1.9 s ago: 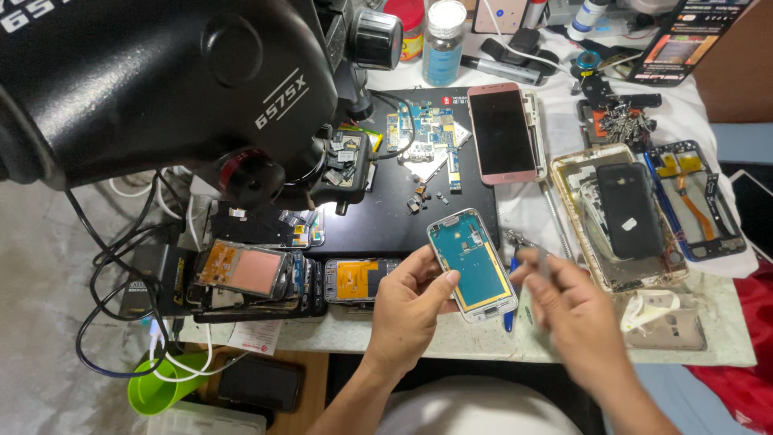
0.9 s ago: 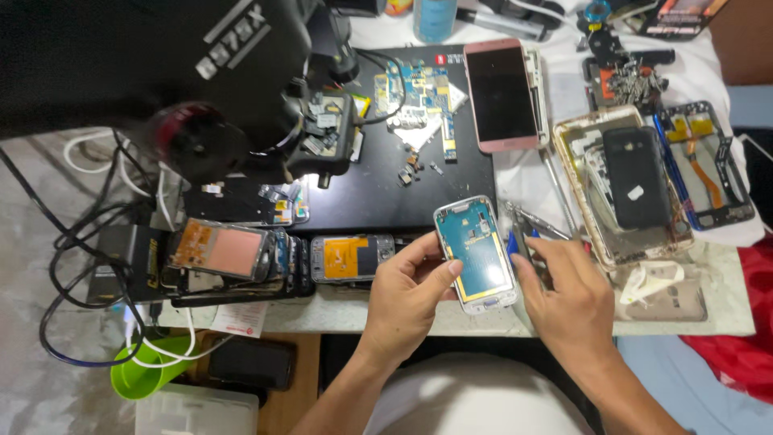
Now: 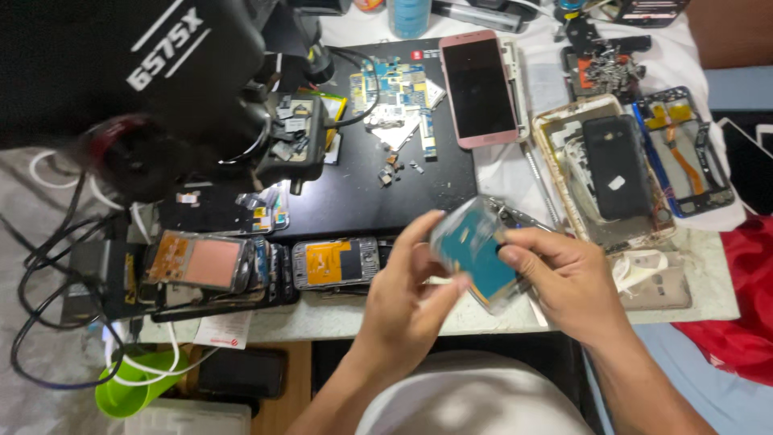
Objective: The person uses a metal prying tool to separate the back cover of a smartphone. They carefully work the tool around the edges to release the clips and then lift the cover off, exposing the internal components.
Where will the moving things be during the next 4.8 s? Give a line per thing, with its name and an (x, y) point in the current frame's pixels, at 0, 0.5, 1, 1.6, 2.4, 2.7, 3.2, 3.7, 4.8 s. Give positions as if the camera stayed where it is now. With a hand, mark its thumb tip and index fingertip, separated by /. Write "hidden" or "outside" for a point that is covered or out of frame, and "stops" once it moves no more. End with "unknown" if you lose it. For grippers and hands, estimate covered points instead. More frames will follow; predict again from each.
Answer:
white phone frame with teal panel: (479, 254) (455, 324) (459, 320) (462, 318) (426, 220) (407, 203) (380, 196) stops
silver precision screwdriver with red cap: (525, 219) (525, 219) (545, 217) (546, 219) (536, 224) (520, 224) (511, 228) (460, 270) (476, 248)
left hand: (466, 280)/(447, 219) (467, 352)/(448, 288) (470, 344)/(438, 286) (475, 346)/(439, 285) (444, 252)/(403, 194) (425, 235)/(388, 182) (397, 225)/(373, 185) (444, 258)/(444, 236) (455, 239)/(466, 225)
right hand: (508, 252)/(496, 243) (505, 276)/(501, 259) (558, 220)/(563, 212) (537, 220)/(553, 213) (540, 240)/(539, 215) (526, 239)/(517, 219) (517, 243)/(505, 228) (480, 286)/(463, 268) (484, 263)/(479, 233)

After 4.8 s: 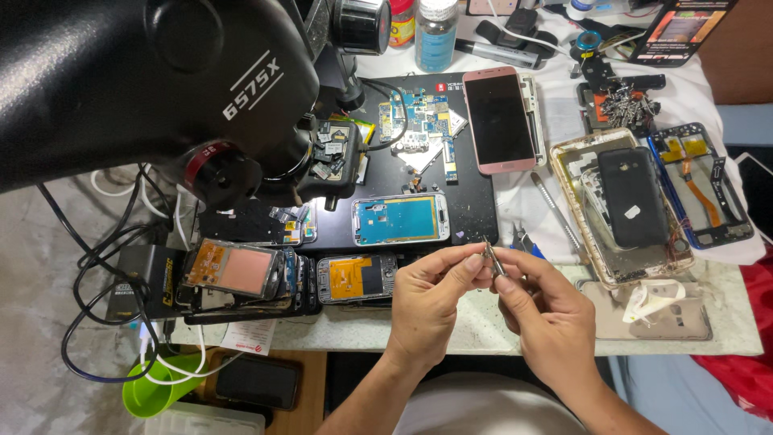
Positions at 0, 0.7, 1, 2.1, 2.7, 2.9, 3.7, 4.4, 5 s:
silver precision screwdriver with red cap: (499, 269) (492, 264) (492, 272) (548, 294) (566, 327) (568, 327) (537, 283) (506, 290) (504, 289)
left hand: (475, 261)/(485, 248) (478, 258)/(482, 242) (471, 253)/(478, 243) (596, 122)/(593, 123) (652, 96)/(633, 90) (642, 82)/(633, 74) (532, 248)/(533, 234) (488, 253)/(494, 248) (488, 251)/(485, 247)
right hand: (503, 285)/(498, 255) (496, 274)/(487, 253) (494, 269)/(484, 249) (558, 259)/(545, 270) (568, 296)/(554, 301) (569, 294)/(556, 298) (544, 256)/(526, 252) (520, 253)/(504, 257) (509, 258)/(495, 259)

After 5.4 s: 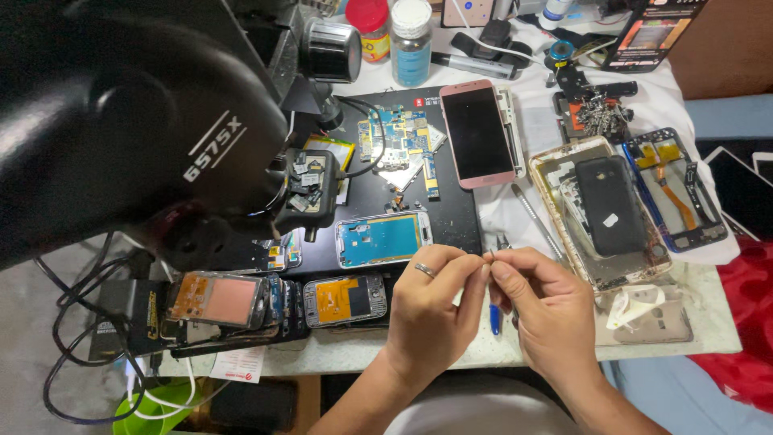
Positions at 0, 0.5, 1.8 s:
silver precision screwdriver with red cap: (498, 288) (544, 324) (468, 307)
left hand: (483, 268)/(479, 264) (594, 122)/(588, 125) (449, 296)/(457, 288)
right hand: (498, 270)/(489, 256) (547, 284)/(532, 282) (471, 316)/(475, 301)

